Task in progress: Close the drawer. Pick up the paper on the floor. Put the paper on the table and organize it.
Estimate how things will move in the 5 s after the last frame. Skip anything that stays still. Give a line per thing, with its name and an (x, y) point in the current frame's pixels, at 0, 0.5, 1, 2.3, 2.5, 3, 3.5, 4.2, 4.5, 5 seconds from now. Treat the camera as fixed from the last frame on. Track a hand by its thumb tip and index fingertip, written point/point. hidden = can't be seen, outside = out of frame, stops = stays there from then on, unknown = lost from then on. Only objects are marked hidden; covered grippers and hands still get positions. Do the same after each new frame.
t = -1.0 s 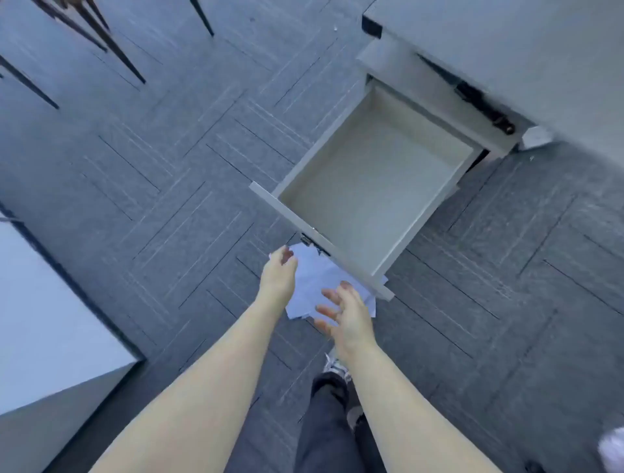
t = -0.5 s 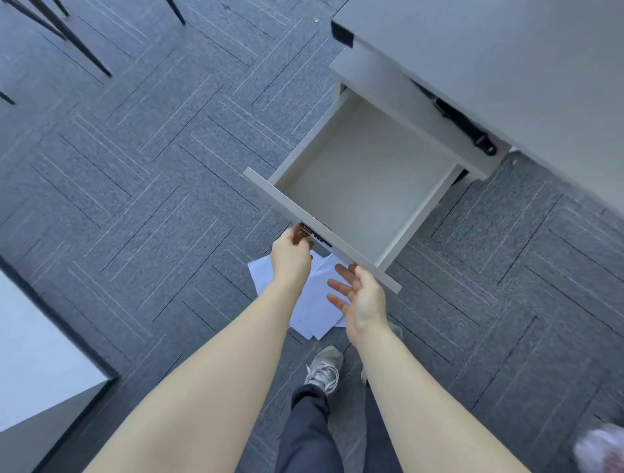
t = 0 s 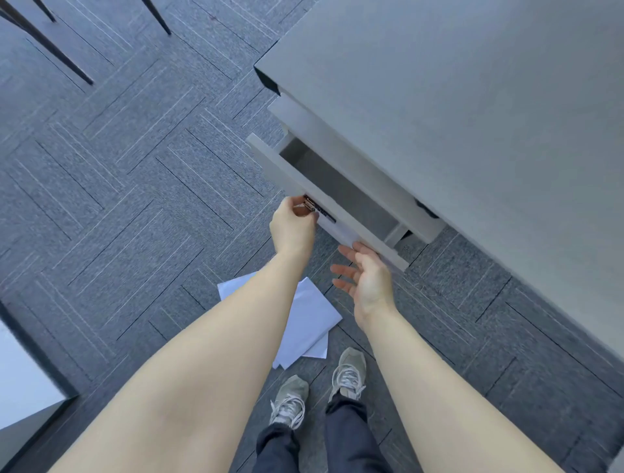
grey drawer with black lock: (328, 208) (347, 196) (346, 200) (346, 200) (346, 200) (346, 200) (346, 200) (346, 200) (346, 200) hidden
stack of white paper sheets: (300, 318) (300, 318) (300, 318) (283, 317) (287, 319) (290, 321) (265, 297) hidden hidden outside
left hand: (316, 216)/(311, 202) (335, 188)/(329, 181) (335, 191)/(328, 189) (249, 298)/(249, 297) (268, 304)/(263, 292) (273, 314)/(271, 308) (231, 313)/(230, 304) unknown
right hand: (356, 256)/(353, 244) (376, 229)/(372, 218) (361, 234)/(367, 221) (298, 335)/(300, 340) (300, 342)/(317, 349) (293, 334)/(300, 341) (270, 327)/(276, 319) unknown

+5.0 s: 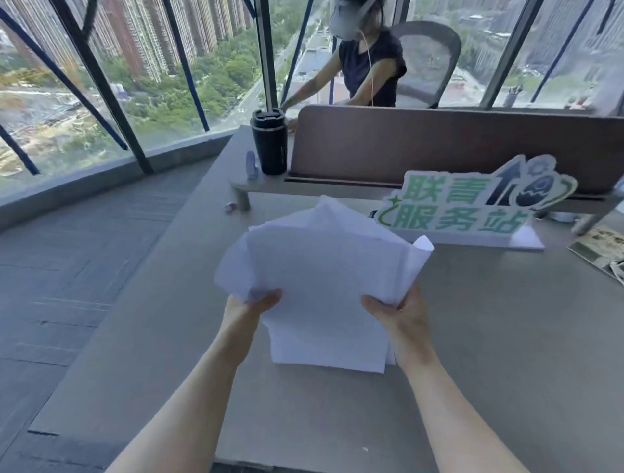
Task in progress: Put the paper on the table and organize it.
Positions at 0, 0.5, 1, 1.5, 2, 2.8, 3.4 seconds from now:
stack of white paper sheets: (327, 285) (318, 263) (294, 240) (269, 266) (287, 236) (309, 254) (198, 251)
left hand: (284, 301)/(280, 281) (286, 277)/(286, 255) (266, 237)/(248, 241) (263, 241)/(250, 240) (232, 247)/(237, 236) (263, 268)/(263, 261) (160, 255)/(158, 250)
right hand: (358, 304)/(377, 278) (349, 278)/(371, 251) (344, 233)/(369, 177) (318, 258)/(337, 262) (357, 240)/(362, 238) (356, 271)/(353, 259) (257, 256)/(256, 255)

